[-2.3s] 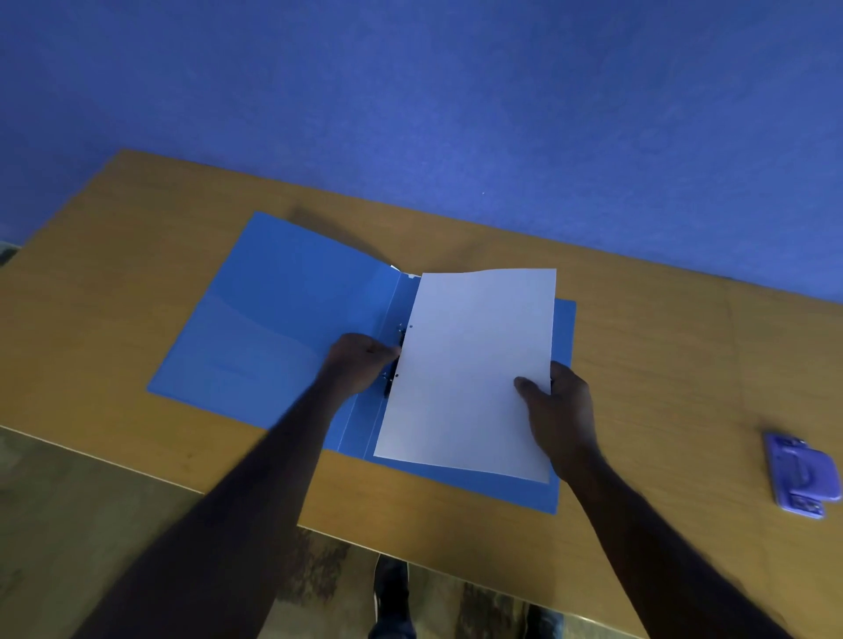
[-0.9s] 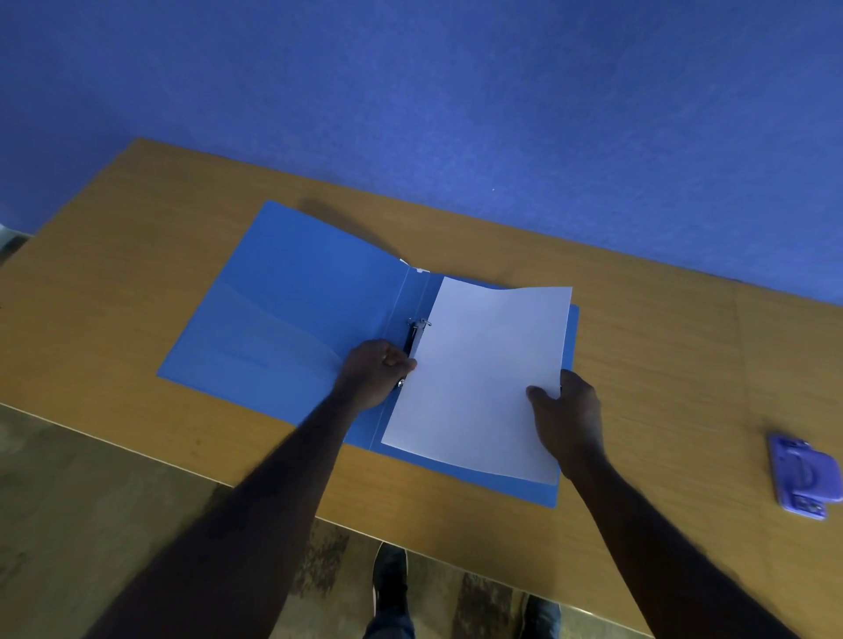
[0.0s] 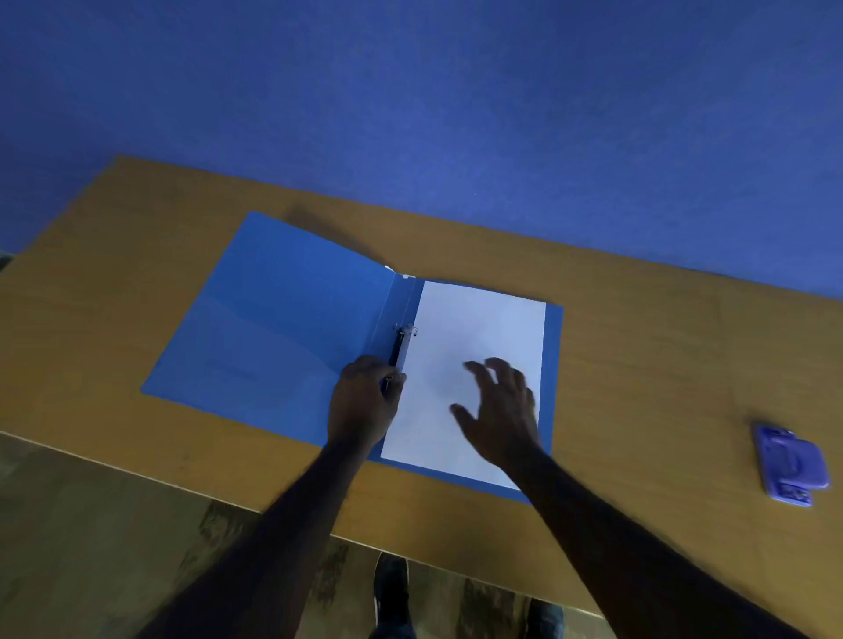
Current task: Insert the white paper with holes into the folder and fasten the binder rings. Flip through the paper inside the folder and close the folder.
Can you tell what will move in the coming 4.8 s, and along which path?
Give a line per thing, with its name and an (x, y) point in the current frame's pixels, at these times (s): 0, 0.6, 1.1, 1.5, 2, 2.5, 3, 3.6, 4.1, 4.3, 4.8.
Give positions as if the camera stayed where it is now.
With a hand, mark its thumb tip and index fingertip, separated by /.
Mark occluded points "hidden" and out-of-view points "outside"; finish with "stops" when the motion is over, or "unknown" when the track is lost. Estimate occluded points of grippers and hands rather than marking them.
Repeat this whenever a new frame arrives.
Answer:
left hand: (402, 376)/(397, 374) (410, 378)/(388, 386) (403, 376)/(393, 388) (363, 357)/(361, 384) (396, 360)/(383, 371) (404, 356)/(403, 356) (404, 362)/(407, 364) (409, 363)/(406, 346) (523, 496)/(515, 432) (512, 494)/(509, 435) (520, 457)/(500, 457)
right hand: (453, 403)/(470, 359) (411, 419)/(420, 361) (414, 421)/(425, 362) (483, 436)/(503, 384) (492, 445)/(513, 393) (491, 446)/(513, 394) (492, 446)/(514, 393) (498, 441)/(523, 396) (519, 429)/(541, 415) (519, 428)/(523, 429) (529, 412)/(538, 421)

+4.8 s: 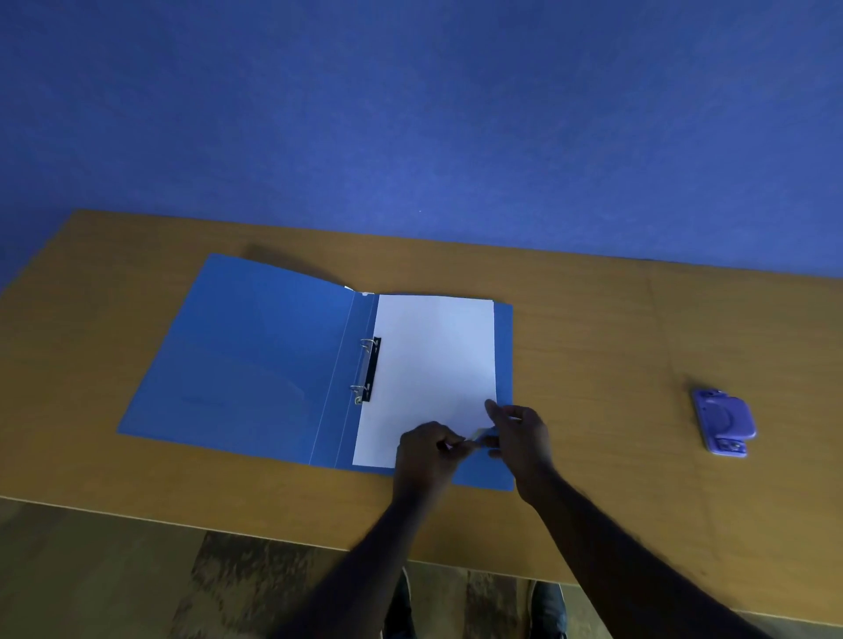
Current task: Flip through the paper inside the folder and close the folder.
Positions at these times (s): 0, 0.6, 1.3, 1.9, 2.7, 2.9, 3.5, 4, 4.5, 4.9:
white punched paper sheets: (428, 379) (427, 380) (383, 377) (375, 369) (375, 379) stops
left hand: (480, 445)/(464, 448) (356, 396)/(367, 421) (250, 417)/(257, 434) (341, 409)/(345, 439) (324, 429)/(301, 425) (430, 460)/(425, 440) (457, 494)/(447, 444) (455, 497)/(445, 446) (459, 496)/(446, 448) (461, 491)/(444, 444)
right hand: (486, 403)/(497, 411) (477, 433)/(496, 423) (479, 412)/(489, 431) (420, 379)/(428, 408) (453, 444)/(494, 431) (457, 453)/(493, 427) (463, 435)/(477, 447) (462, 444)/(480, 436) (469, 465)/(492, 445) (479, 468)/(501, 448)

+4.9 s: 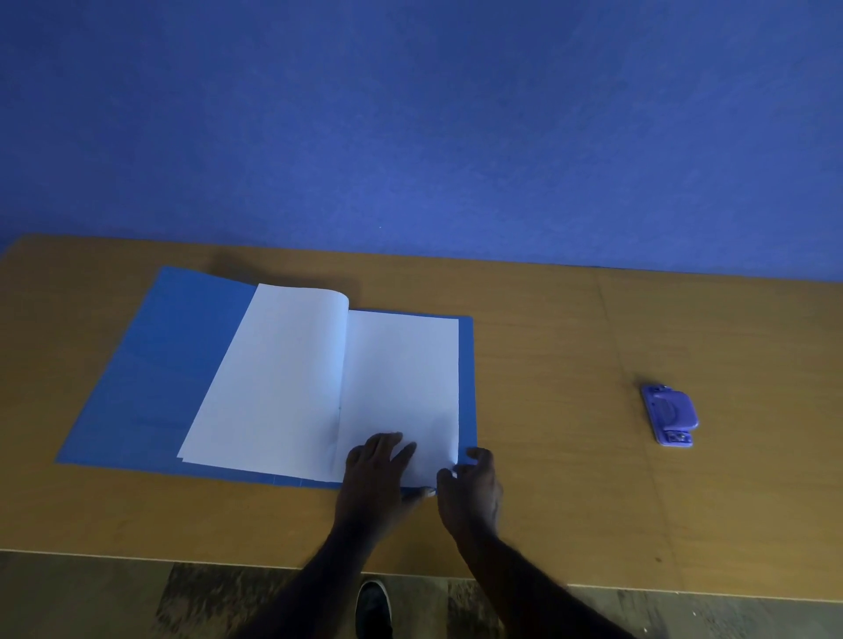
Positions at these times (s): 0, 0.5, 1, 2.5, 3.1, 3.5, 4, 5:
white punched paper sheets: (339, 390) (339, 389) (340, 388) (289, 376) (277, 385) (277, 383) (307, 376) (349, 390)
left hand: (427, 499)/(411, 453) (420, 477)/(423, 470) (421, 469)/(412, 469) (297, 451)/(296, 468) (243, 441)/(214, 476) (263, 435)/(185, 470) (341, 442)/(252, 412) (277, 428)/(238, 433)
right hand: (443, 475)/(464, 454) (444, 456)/(447, 477) (467, 435)/(450, 462) (256, 430)/(280, 423) (334, 477)/(339, 429) (336, 480)/(355, 428) (372, 400)/(370, 418) (437, 418)/(444, 398)

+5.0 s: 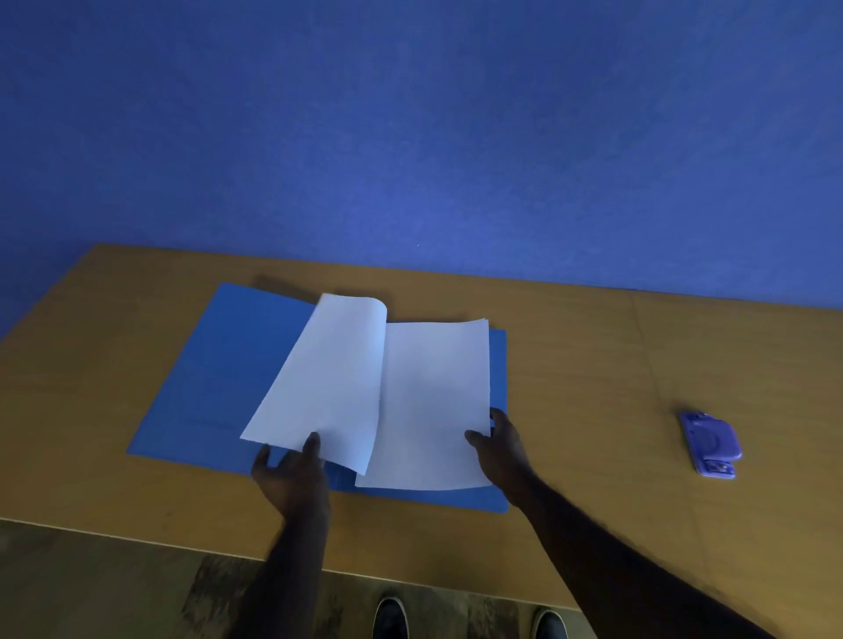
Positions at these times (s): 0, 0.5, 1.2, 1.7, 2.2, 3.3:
blue ring binder folder: (329, 399) (329, 399) (329, 399) (325, 394) (369, 400) (443, 415)
white punched paper sheets: (385, 399) (429, 401) (429, 407) (428, 409) (428, 409) hidden
left hand: (317, 431)/(280, 434) (409, 462)/(375, 410) (365, 467)/(334, 447) (232, 456)/(233, 455) (319, 467)/(318, 454) (419, 481)/(413, 463)
right hand: (469, 431)/(476, 413) (472, 405)/(480, 407) (479, 441)/(485, 428) (468, 462)/(491, 421) (470, 461)/(489, 425) (547, 458)/(547, 431)

